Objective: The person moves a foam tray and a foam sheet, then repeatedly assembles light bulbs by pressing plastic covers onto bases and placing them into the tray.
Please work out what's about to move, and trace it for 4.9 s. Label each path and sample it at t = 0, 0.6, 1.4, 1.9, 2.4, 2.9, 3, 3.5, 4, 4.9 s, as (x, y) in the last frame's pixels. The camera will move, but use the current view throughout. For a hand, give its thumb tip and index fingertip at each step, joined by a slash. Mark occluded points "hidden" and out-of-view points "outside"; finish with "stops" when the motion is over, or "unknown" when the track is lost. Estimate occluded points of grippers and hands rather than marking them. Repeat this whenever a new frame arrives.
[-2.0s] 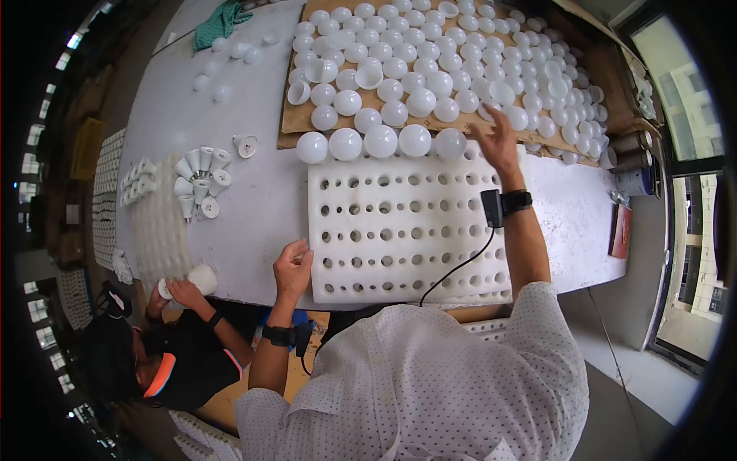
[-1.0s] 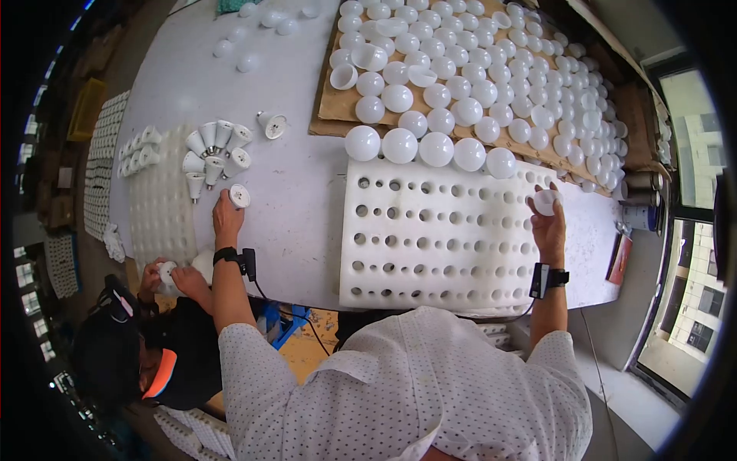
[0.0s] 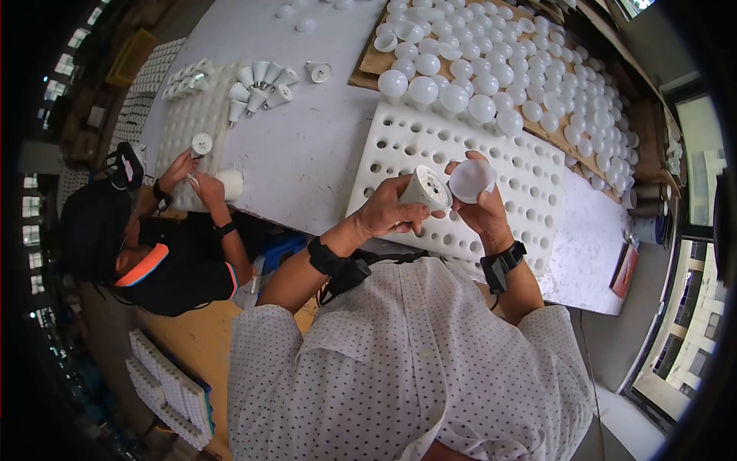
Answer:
white dome bulb cover: (471, 180) (459, 186) (425, 226) (427, 227) (431, 235) (429, 243) (428, 245) (412, 227) (547, 142) (532, 128)
white LED bulb base: (426, 189) (416, 195) (404, 217) (404, 224) (408, 228) (406, 235) (404, 237) (394, 227) (527, 138) hidden
left hand: (427, 209)/(435, 192) (420, 212)/(427, 198) (422, 230)/(414, 213) (425, 227)/(416, 226) (426, 240)/(415, 232) (421, 252)/(411, 237) (419, 253)/(409, 237) (412, 237)/(406, 232) (364, 197)/(366, 200) (263, 129)/(257, 116)
right hand: (484, 196)/(466, 153) (467, 204)/(454, 159) (421, 240)/(408, 200) (410, 246)/(408, 201) (412, 247)/(410, 214) (411, 254)/(408, 220) (411, 254)/(405, 221) (401, 238)/(404, 201) (530, 142)/(556, 132) (542, 119)/(552, 102)

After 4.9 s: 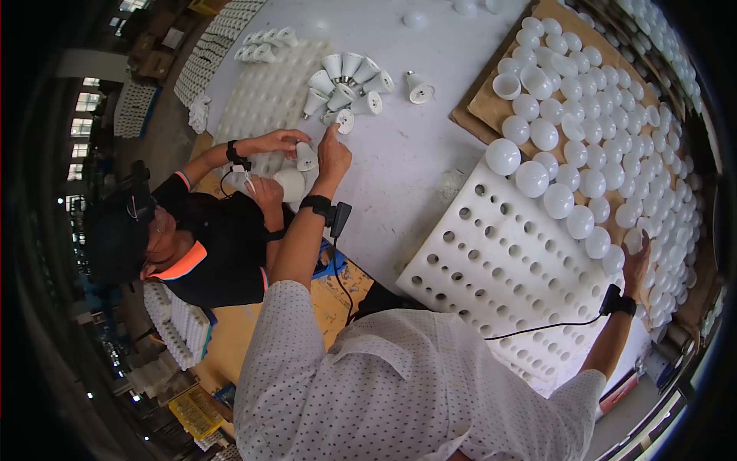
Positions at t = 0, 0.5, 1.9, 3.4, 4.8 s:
white dome bulb cover: (634, 240) (605, 313) (489, 323) (487, 182) (487, 182)
white LED bulb base: (342, 120) (393, 152) (455, 332) hidden hidden
white LED bulb base: (368, 104) (368, 104) (368, 104) (368, 104) (466, 292)
left hand: (339, 144)/(336, 125) (376, 161)/(378, 145) (456, 348)/(460, 324) (375, 141)/(367, 122) (463, 317)/(478, 294)
right hand: (626, 242)/(644, 229) (607, 322)/(616, 301) (461, 353)/(488, 305) (534, 154)/(541, 134) (517, 321)/(524, 252)

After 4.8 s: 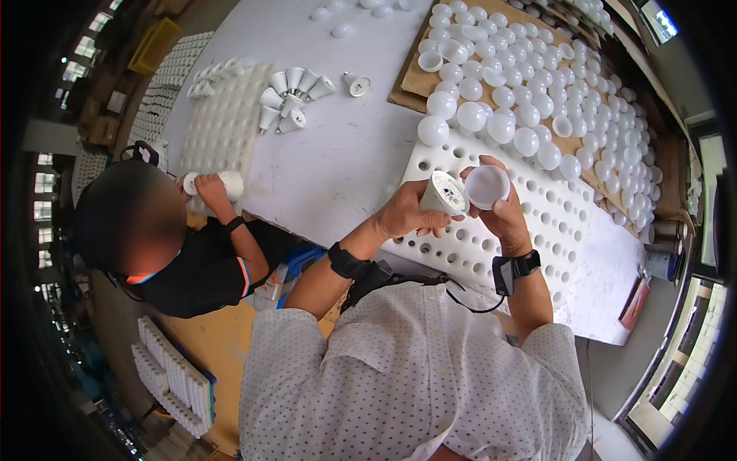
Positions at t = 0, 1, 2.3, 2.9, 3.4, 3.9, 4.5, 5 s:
white dome bulb cover: (486, 187) (449, 248) (464, 142) stops
white LED bulb base: (443, 194) (429, 243) hidden hidden hidden hidden hidden hidden
white dome bulb cover: hidden hidden hidden (461, 59) (482, 190) (488, 230) (446, 267) (471, 201)
white LED bulb base: (294, 120) (294, 120) (297, 119) (336, 142) (434, 184) (441, 231) (426, 265) (442, 207)
left hand: (450, 218)/(455, 205) (435, 270)/(432, 252) (296, 133)/(287, 117) (344, 152)/(335, 145) (444, 212)/(449, 186) (453, 262)/(455, 235) (429, 283)/(426, 252) (410, 221)/(409, 219)
right hand: (499, 203)/(480, 157) (430, 265)/(432, 230) (440, 67)/(433, 52) (459, 73)/(460, 55) (488, 210)/(478, 162) (483, 266)/(481, 193) (426, 278)/(416, 253) (450, 213)/(467, 185)

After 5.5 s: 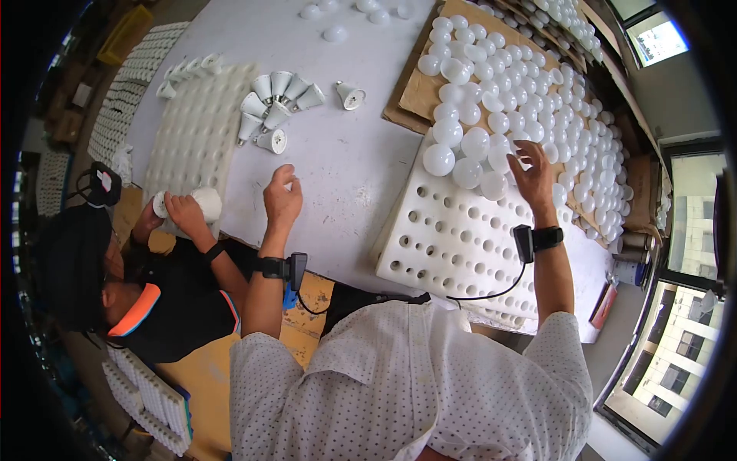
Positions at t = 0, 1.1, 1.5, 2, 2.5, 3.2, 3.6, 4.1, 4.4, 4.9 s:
white dome bulb cover: hidden (561, 185) (510, 251) (510, 272) (470, 288) (488, 311) (485, 295) (481, 296) (478, 307) (475, 312)
white LED bulb base: (272, 141) (340, 179) (484, 273) (493, 297) (467, 304) (479, 324) (481, 303) (471, 312) (471, 322) (469, 330)
left hand: (295, 180)/(289, 166) (346, 186)/(339, 169) (469, 289)/(472, 263) (478, 305)/(479, 283) (463, 312)/(453, 293) (472, 340)/(468, 303) (482, 312)/(468, 276) (481, 302)/(460, 293) (479, 308)/(466, 305) (477, 308)/(471, 311)
right hand: (509, 158)/(516, 142) (549, 193)/(574, 161) (523, 280)/(509, 223) (525, 301)/(506, 246) (460, 320)/(464, 274) (465, 330)/(485, 318) (468, 308)/(506, 288) (458, 313)/(500, 277) (459, 316)/(489, 297) (462, 325)/(466, 306)

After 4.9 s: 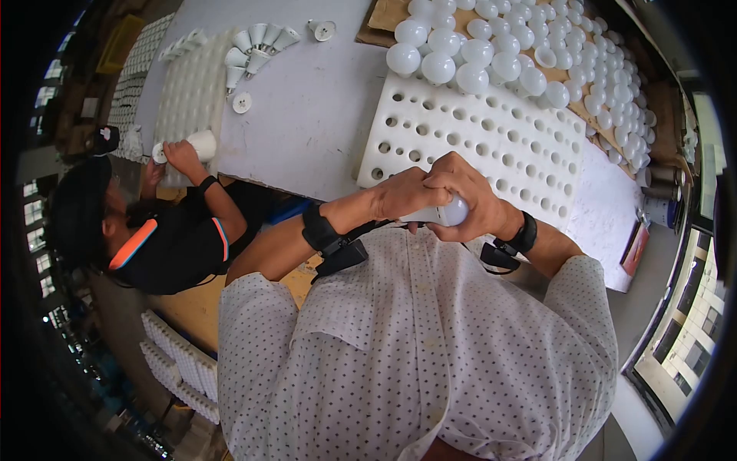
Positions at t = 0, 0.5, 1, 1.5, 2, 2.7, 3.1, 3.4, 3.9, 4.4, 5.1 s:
white dome bulb cover: (454, 209) (520, 112) (504, 92) stops
white LED bulb base: (425, 213) (499, 110) hidden hidden hidden hidden hidden hidden hidden hidden hidden
white dome bulb cover: hidden hidden hidden (517, 41) (537, 106) (484, 145) (475, 151) (449, 173) (441, 197) (407, 115) (386, 111)
white LED bulb base: (242, 103) (242, 103) (242, 103) (246, 104) (317, 114) (435, 151) (430, 158) (422, 172) (414, 193) (387, 119) hidden
left hand: (447, 196)/(448, 209) (404, 156)/(395, 150) (327, 110)/(325, 104) (237, 113)/(236, 94) (312, 124)/(309, 102) (442, 172)/(452, 160) (436, 180)/(443, 167) (431, 197)/(424, 182) (423, 220)/(417, 188) (348, 145)/(345, 142) (228, 114)/(221, 100)
right hand: (435, 223)/(423, 187) (505, 121)/(527, 95) (517, 46)/(515, 27) (519, 48)/(513, 22) (544, 111)/(531, 86) (496, 166)/(476, 116) (468, 177)/(466, 123) (438, 204)/(431, 144) (417, 216)/(412, 179) (401, 127)/(393, 96) (430, 22)/(406, 14)

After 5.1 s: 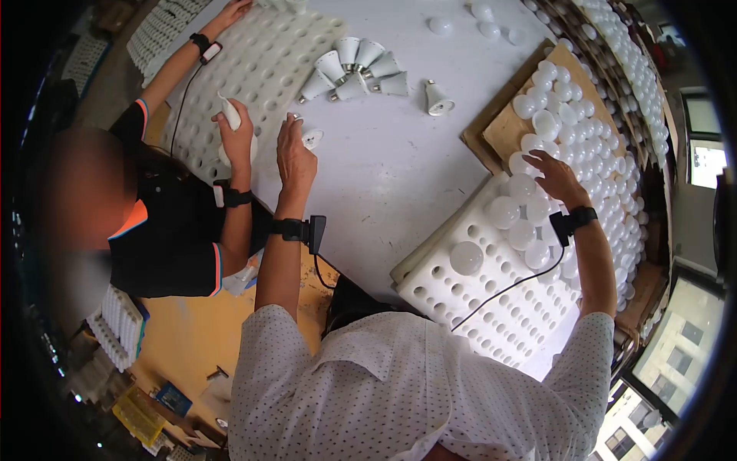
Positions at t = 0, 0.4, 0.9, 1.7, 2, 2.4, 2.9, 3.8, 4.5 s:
white dome bulb cover: hidden (524, 169) (592, 203) (535, 332) (522, 339) (516, 340) (479, 347) hidden (448, 283)
white LED bulb base: (310, 138) (325, 147) (354, 167) (503, 338) (494, 345) (483, 343) (461, 342) hidden hidden
left hand: (298, 140)/(299, 118) (309, 155)/(316, 133) (355, 182)/(347, 160) (503, 364)/(506, 342) (493, 370)/(496, 349) (482, 371)/(485, 346) (462, 367)/(456, 342) (417, 280)/(410, 266) (398, 188)/(400, 176)
right hand: (539, 181)/(526, 157) (530, 182)/(516, 162) (601, 212)/(599, 192) (530, 359)/(547, 305) (511, 366)/(532, 315) (504, 367)/(525, 317) (460, 362)/(479, 332) (445, 304)/(436, 293) (556, 210)/(553, 180)

